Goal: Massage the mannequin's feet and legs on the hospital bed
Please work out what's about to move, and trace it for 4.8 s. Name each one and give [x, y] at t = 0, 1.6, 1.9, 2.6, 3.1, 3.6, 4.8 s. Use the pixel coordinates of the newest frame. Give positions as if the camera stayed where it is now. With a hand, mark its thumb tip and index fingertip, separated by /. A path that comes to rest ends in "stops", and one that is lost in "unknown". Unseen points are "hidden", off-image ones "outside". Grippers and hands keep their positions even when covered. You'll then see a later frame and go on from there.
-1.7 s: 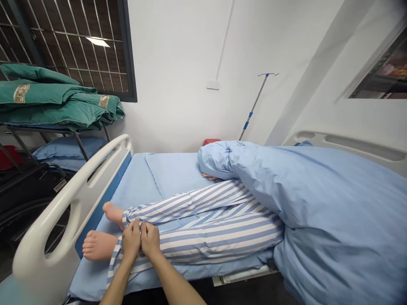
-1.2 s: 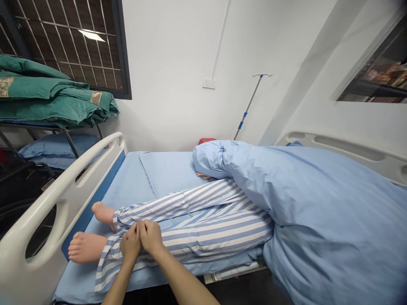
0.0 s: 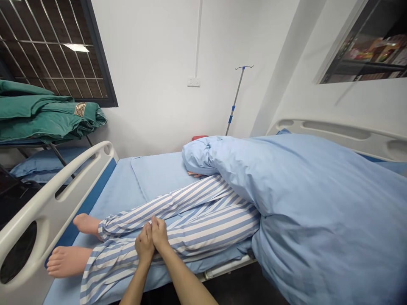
right hand: [154, 217]/[151, 229] [182, 211]/[181, 222] [186, 211]/[185, 221] [193, 210]/[191, 221] [203, 211]/[201, 221] [206, 207]/[204, 218] [214, 203]/[213, 212]

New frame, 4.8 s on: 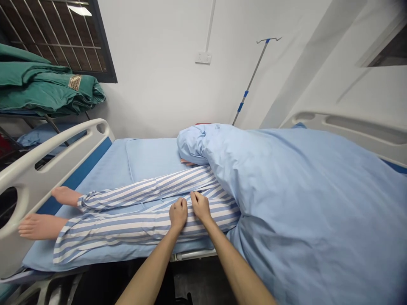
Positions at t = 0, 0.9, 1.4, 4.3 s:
left hand: [184, 200]/[187, 206] [192, 197]/[194, 203] [201, 190]/[204, 200] [62, 276]/[79, 274]
right hand: [192, 194]/[190, 203] [197, 192]/[196, 201] [207, 193]/[206, 202] [181, 211]/[187, 218]

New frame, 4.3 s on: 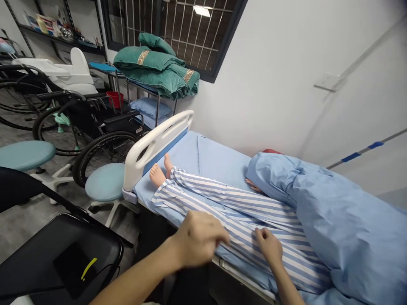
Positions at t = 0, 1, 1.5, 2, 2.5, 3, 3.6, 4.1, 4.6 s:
left hand: [209, 223]/[215, 229] [183, 181]/[182, 186] [181, 183]/[180, 188] [181, 180]/[181, 186] [179, 185]/[181, 185] [191, 178]/[189, 186] [189, 185]/[189, 187] [197, 183]/[196, 189] [195, 188]/[194, 192]
right hand: [256, 229]/[261, 239] [188, 180]/[185, 188] [187, 179]/[183, 186] [186, 179]/[181, 185] [189, 178]/[184, 183] [194, 180]/[187, 185] [197, 182]/[192, 185] [202, 184]/[196, 188] [204, 186]/[197, 190]

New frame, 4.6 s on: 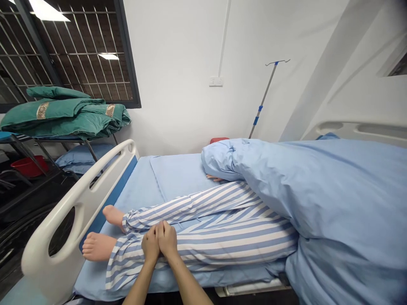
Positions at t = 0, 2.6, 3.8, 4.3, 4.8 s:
left hand: [157, 227]/[159, 232] [181, 224]/[184, 227] unknown
right hand: [162, 221]/[158, 231] [186, 217]/[183, 226] [201, 220]/[199, 230] [206, 215]/[206, 225] [212, 218]/[212, 229]

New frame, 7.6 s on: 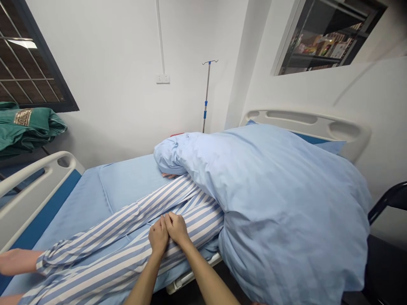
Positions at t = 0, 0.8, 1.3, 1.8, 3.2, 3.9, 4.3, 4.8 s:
left hand: [163, 217]/[165, 220] [171, 215]/[174, 219] [174, 206]/[178, 218] unknown
right hand: [167, 213]/[167, 222] [174, 209]/[174, 217] [179, 207]/[179, 216] [181, 203]/[183, 212] [194, 197]/[194, 206] [196, 194]/[197, 203] [202, 195]/[203, 203] [201, 197]/[201, 204]

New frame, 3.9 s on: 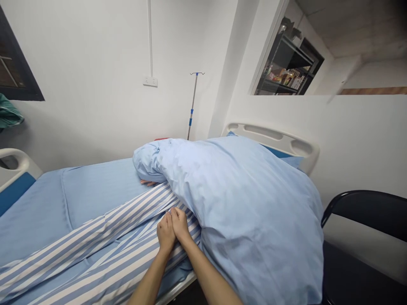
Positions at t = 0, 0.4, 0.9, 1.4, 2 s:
left hand: [169, 215]/[173, 218] [171, 213]/[176, 220] [174, 213]/[177, 215] [171, 212]/[177, 218] outside
right hand: [172, 207]/[173, 217] [179, 208]/[179, 216] [178, 210]/[177, 218] [177, 212]/[178, 220] [172, 216]/[175, 223]

